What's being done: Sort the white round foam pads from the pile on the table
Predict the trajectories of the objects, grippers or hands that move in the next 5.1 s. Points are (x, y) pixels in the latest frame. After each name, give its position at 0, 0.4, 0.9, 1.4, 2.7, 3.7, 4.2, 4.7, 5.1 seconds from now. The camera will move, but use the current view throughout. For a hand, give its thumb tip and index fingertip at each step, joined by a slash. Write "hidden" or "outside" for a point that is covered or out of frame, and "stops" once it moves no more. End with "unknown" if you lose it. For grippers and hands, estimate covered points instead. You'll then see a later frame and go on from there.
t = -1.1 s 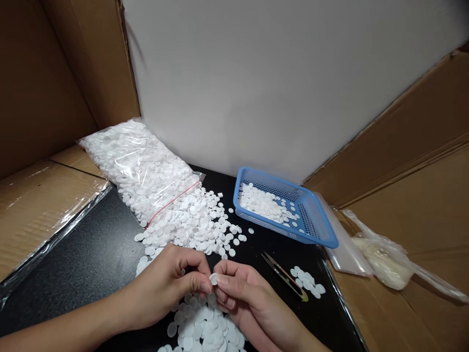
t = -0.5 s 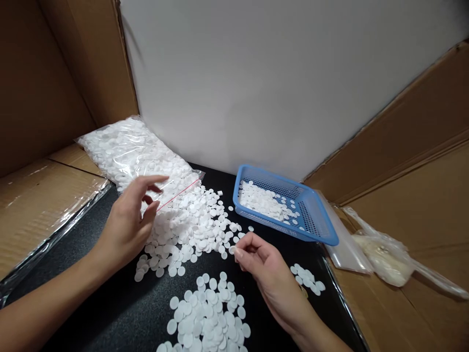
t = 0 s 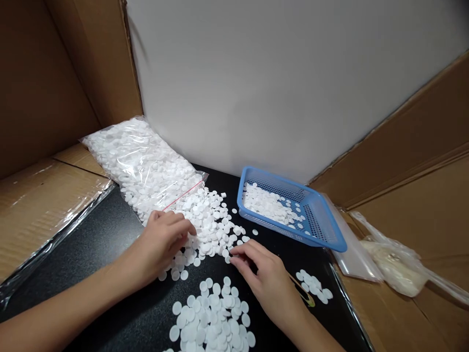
white round foam pad: (228, 258) (221, 267) hidden hidden hidden hidden hidden hidden hidden
left hand: (187, 234)/(194, 240) (195, 257)/(195, 261) (201, 268)/(201, 276) (194, 246)/(195, 258) (200, 263)/(206, 272) (204, 263)/(206, 271) (202, 251)/(209, 256) (210, 252)/(209, 255) (210, 248)/(206, 256)
right hand: (232, 255)/(229, 260) (225, 266)/(228, 275) (228, 254)/(228, 258) (227, 253)/(226, 257) (226, 255)/(220, 252) (232, 255)/(235, 264) (229, 269)/(231, 280) (231, 259)/(225, 256) (234, 258)/(231, 261)

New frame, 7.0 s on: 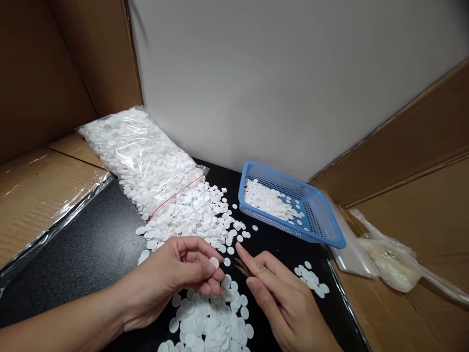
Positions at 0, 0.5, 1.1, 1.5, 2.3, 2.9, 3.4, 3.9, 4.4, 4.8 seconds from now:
metal thread snips: (243, 270) (239, 270) (234, 274) (246, 294) (242, 265) (228, 285) (226, 286) (238, 272) (236, 282) (235, 283)
white round foam pad: (214, 263) (216, 261) (214, 265) (222, 286) (219, 267) (221, 287) (220, 289) (220, 287) (224, 292) (224, 285)
left hand: (230, 264)/(218, 263) (229, 253)/(216, 266) (236, 276)/(225, 276) (237, 306)/(234, 312) (231, 272)/(227, 269) (230, 293)/(227, 304) (232, 295)/(226, 307) (232, 290)/(228, 303) (230, 293)/(232, 321) (233, 291)/(232, 318)
right hand: (252, 274)/(235, 241) (249, 280)/(234, 249) (244, 283)/(229, 252) (224, 287)/(221, 295) (245, 275)/(233, 240) (237, 288)/(219, 262) (236, 289)/(222, 268) (243, 279)/(228, 263) (223, 281)/(226, 305) (222, 280)/(225, 303)

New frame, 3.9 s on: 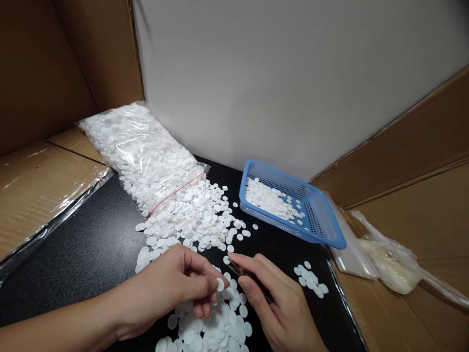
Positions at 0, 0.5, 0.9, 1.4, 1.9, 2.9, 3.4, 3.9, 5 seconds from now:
metal thread snips: (238, 270) (237, 281) (235, 282) (248, 270) (248, 292) (278, 258) (285, 267) stops
left hand: (231, 288)/(227, 301) (229, 291)/(231, 319) (232, 289)/(231, 316) (238, 283)/(229, 312) (238, 274)/(223, 305) (186, 224)/(182, 231) (177, 264)/(182, 268) (201, 316)/(195, 313) (201, 256)/(198, 266)
right hand: (242, 277)/(227, 262) (222, 279)/(225, 302) (221, 278)/(223, 300) (225, 269)/(222, 287) (228, 275)/(229, 297) (272, 263)/(287, 274) (238, 257)/(227, 260) (221, 292)/(224, 297) (226, 255)/(223, 267)

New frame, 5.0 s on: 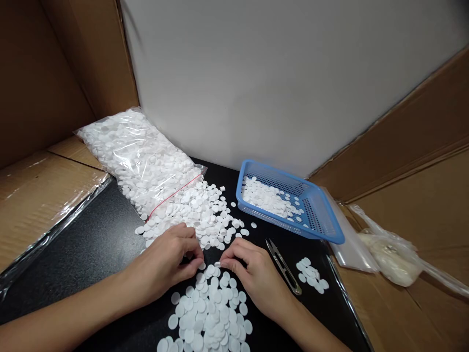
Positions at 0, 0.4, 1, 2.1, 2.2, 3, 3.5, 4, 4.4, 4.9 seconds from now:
left hand: (200, 257)/(198, 267) (196, 252)/(204, 262) (175, 257)/(178, 270) (200, 259)/(204, 258) (199, 258)/(204, 258) (205, 246)/(207, 249) (200, 274)/(204, 288) (198, 247)/(202, 247) (200, 250)/(204, 242) (203, 242)/(205, 242)
right hand: (225, 255)/(222, 267) (225, 255)/(212, 257) (227, 259)/(223, 271) (233, 273)/(228, 287) (226, 283)/(225, 295) (225, 246)/(222, 247) (227, 267)/(219, 277) (223, 242)/(215, 244) (220, 243)/(216, 243) (222, 242)/(218, 247)

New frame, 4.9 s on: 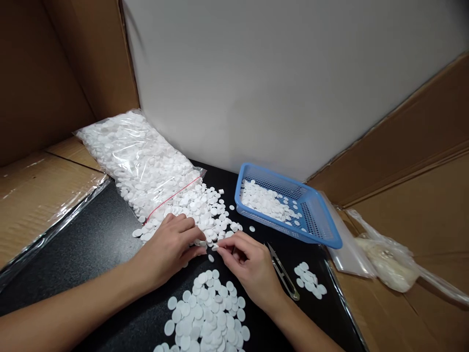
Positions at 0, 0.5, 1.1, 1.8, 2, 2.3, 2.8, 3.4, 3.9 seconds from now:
metal thread snips: (283, 272) (283, 272) (283, 272) (283, 272) (278, 270) (274, 268) (243, 280) (230, 290) (229, 290)
white round foam pad: (215, 247) (213, 260) (211, 272) (213, 270) (209, 262) (213, 277) (218, 279) (222, 286) (223, 288)
left hand: (201, 246)/(203, 246) (212, 257)/(213, 264) (205, 272)/(201, 279) (213, 270)/(211, 270) (211, 264)/(216, 262) (226, 273)/(210, 274) (232, 275)/(225, 278) (238, 282)/(232, 287) (238, 286)/(233, 290)
right hand: (221, 246)/(216, 251) (213, 252)/(217, 267) (213, 265)/(218, 275) (210, 266)/(215, 274) (234, 260)/(238, 269) (274, 268)/(274, 261) (248, 288)/(232, 253) (243, 294)/(226, 262) (245, 295)/(225, 266)

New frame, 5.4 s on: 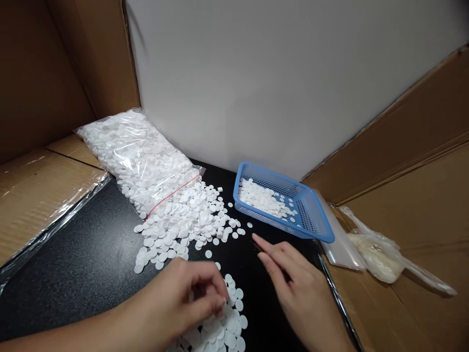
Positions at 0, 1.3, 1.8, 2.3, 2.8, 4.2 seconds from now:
metal thread snips: (259, 248) (278, 261) (278, 261) (278, 261) (271, 254) (227, 276)
white round foam pad: hidden hidden hidden (207, 245) (212, 267) (221, 275)
left hand: (228, 302)/(226, 313) (186, 259)/(185, 262) (186, 257)/(189, 263) (211, 243)/(206, 247) (227, 264)/(217, 266) (236, 271)/(227, 278)
right hand: (263, 256)/(250, 238) (222, 244)/(216, 247) (217, 251)/(217, 263) (214, 249)/(209, 254) (270, 251)/(271, 248) (238, 285)/(222, 258)

